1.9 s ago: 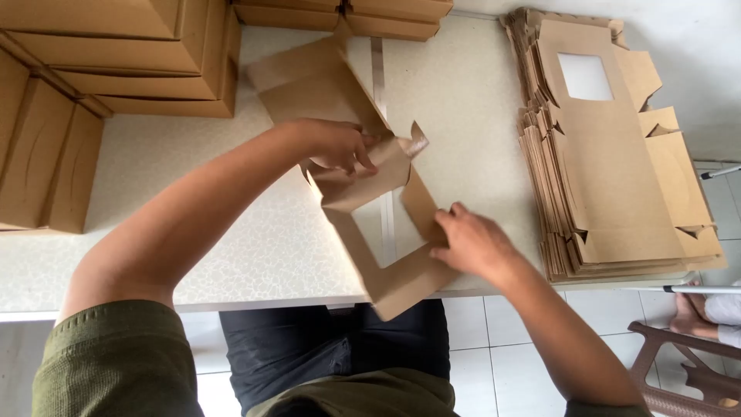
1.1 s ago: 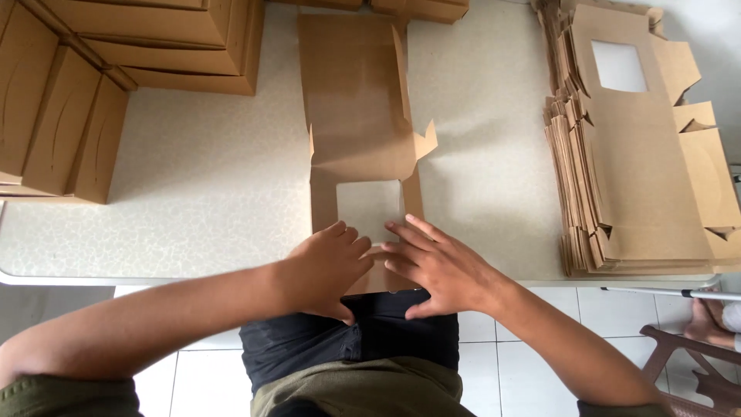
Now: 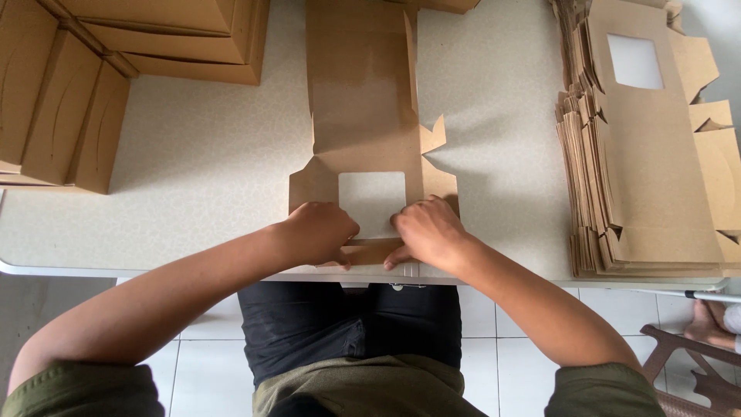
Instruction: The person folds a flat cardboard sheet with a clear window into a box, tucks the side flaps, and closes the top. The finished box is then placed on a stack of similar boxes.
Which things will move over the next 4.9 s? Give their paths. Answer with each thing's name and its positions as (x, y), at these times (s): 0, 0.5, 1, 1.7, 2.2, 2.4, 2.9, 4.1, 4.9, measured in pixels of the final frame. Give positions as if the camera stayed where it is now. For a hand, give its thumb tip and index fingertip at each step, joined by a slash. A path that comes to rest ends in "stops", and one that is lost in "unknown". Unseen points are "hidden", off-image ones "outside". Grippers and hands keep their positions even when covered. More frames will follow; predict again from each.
brown cardboard box blank with clear window: (366, 130) (368, 129) (367, 129) (365, 132) (362, 134) (363, 135) (363, 132) (368, 138) (377, 146)
left hand: (348, 269)/(338, 245) (346, 267)/(334, 240) (321, 266)/(330, 242) (335, 228)/(307, 195) (350, 221)/(337, 165) (362, 217)/(353, 172) (296, 137)/(277, 103) (311, 106)/(318, 68) (337, 36)/outside
right hand: (386, 270)/(408, 239) (385, 267)/(405, 232) (424, 267)/(419, 234) (407, 227)/(419, 205) (408, 231)/(401, 173) (374, 240)/(384, 186) (427, 156)/(447, 118) (427, 113)/(442, 79) (463, 33)/(462, 31)

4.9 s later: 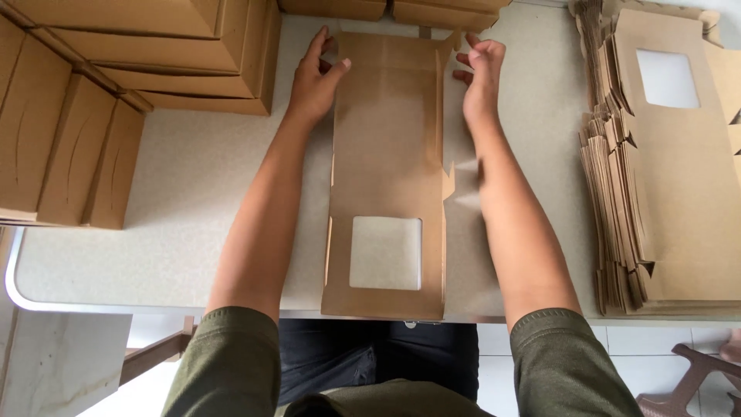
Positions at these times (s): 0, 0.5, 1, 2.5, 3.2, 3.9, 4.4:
brown cardboard box blank with clear window: (388, 169) (369, 174) (366, 176) (371, 181) (409, 161) (425, 125) (430, 131)
left hand: (345, 61)/(323, 25) (339, 58)/(340, 32) (344, 59)/(342, 39) (348, 57)/(354, 39) (355, 57)/(369, 48) (434, 207)/(449, 175) (408, 177)/(421, 162)
right hand: (477, 54)/(475, 52) (460, 62)/(447, 47) (453, 63)/(439, 63) (472, 95)/(454, 99) (534, 92)/(520, 88) (546, 175)/(547, 176) (485, 231)/(478, 224)

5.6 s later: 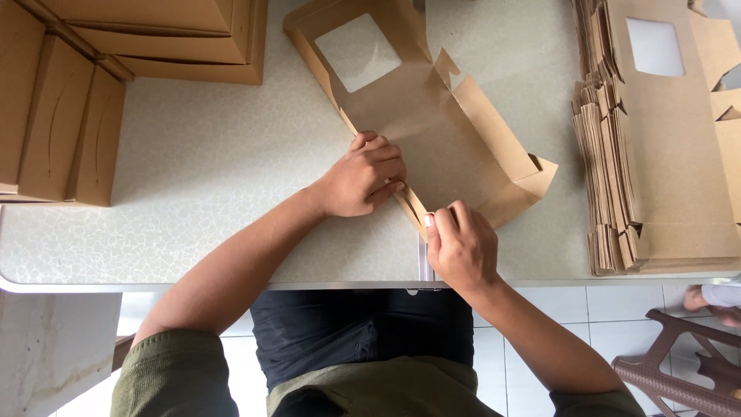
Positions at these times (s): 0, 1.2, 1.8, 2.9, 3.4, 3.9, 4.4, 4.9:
brown cardboard box blank with clear window: (408, 118) (405, 115) (399, 118) (395, 116) (392, 116) (385, 115) (385, 118) (372, 131)
left hand: (403, 186)/(396, 183) (414, 209)/(407, 205) (412, 210)/(405, 205) (406, 212)/(400, 209) (403, 207)/(390, 211) (374, 192)/(379, 197) (395, 201)/(387, 191) (349, 122)/(333, 120)
right hand: (428, 218)/(439, 227) (537, 169)/(526, 186) (492, 184)/(498, 169) (499, 168)/(498, 122) (491, 165)/(485, 102) (466, 83)/(453, 59) (438, 65)/(424, 74) (452, 131)/(429, 116)

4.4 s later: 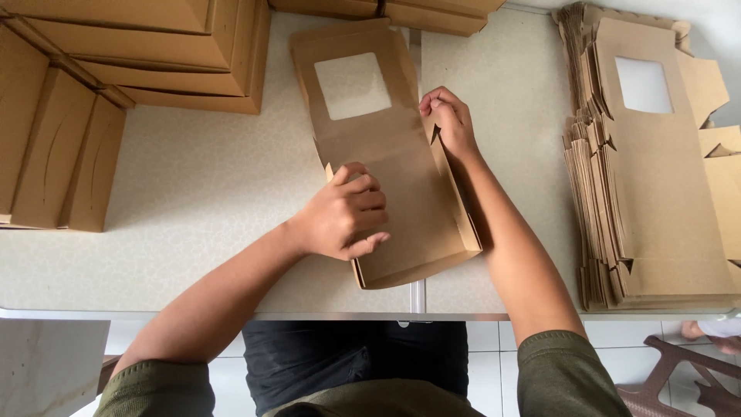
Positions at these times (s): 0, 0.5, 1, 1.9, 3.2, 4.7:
brown cardboard box blank with clear window: (380, 151) (367, 164) (368, 153) (362, 144) (385, 161) (390, 169)
left hand: (386, 236)/(379, 224) (343, 157)/(328, 153) (362, 218)/(353, 158) (385, 232)/(375, 221) (329, 168)/(341, 156) (340, 189)/(331, 183)
right hand: (433, 100)/(419, 107) (446, 163)/(423, 148) (437, 168)/(418, 153) (409, 189)/(391, 179) (454, 155)/(444, 169) (446, 170)/(443, 173)

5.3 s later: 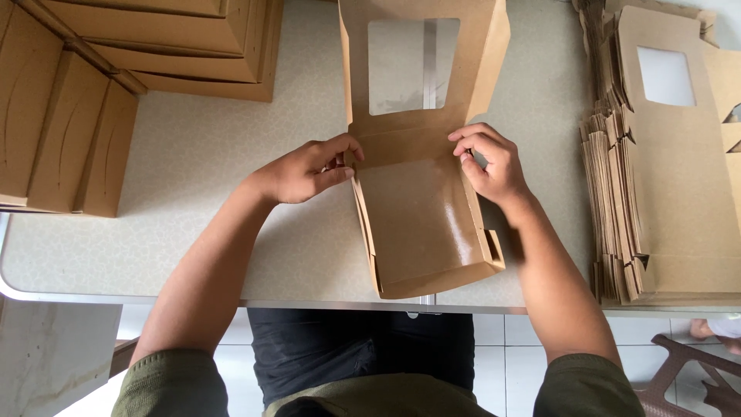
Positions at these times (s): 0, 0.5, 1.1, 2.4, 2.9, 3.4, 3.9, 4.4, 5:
brown cardboard box blank with clear window: (409, 154) (412, 155) (413, 155) (398, 138) (380, 131) (376, 132) (372, 140) (394, 130) (398, 136)
left hand: (348, 170)/(357, 161) (366, 179)/(367, 161) (377, 187)/(376, 156) (328, 144)/(347, 121) (302, 117)/(310, 103) (302, 120)/(305, 109) (301, 119)/(300, 111) (325, 131)/(328, 119) (335, 153)/(340, 141)
right hand: (465, 153)/(459, 158) (464, 152)/(459, 157) (464, 153)/(458, 157) (454, 158)/(446, 156) (446, 155)/(422, 155) (441, 159)/(419, 155) (431, 182)/(406, 185) (454, 152)/(436, 161) (455, 148)/(437, 155)

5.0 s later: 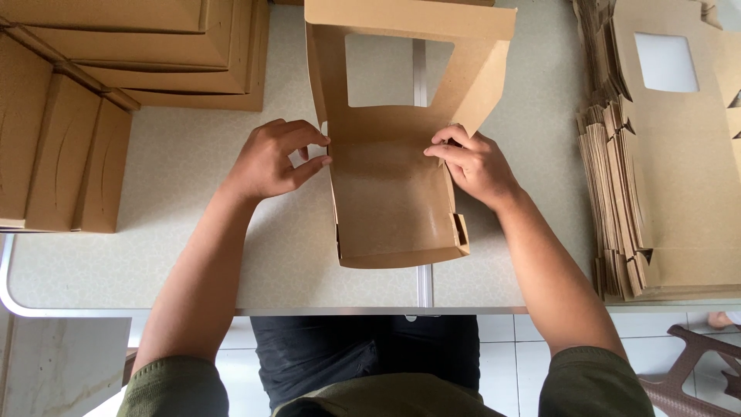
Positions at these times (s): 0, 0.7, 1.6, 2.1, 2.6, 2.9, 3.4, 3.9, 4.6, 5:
left hand: (324, 159)/(328, 147) (332, 164)/(336, 157) (344, 171)/(358, 167) (345, 156)/(349, 148) (341, 147)/(343, 139) (343, 149)/(346, 140) (341, 146)/(343, 139) (342, 145)/(345, 138) (329, 139)/(319, 139) (322, 132)/(308, 98)
right hand: (448, 148)/(430, 156) (457, 144)/(440, 157) (458, 133)/(434, 144) (459, 135)/(440, 134) (460, 131)/(460, 130) (449, 137)/(455, 132) (446, 139)/(454, 134) (448, 138)/(453, 134) (478, 129)/(487, 118) (466, 132)/(478, 108)

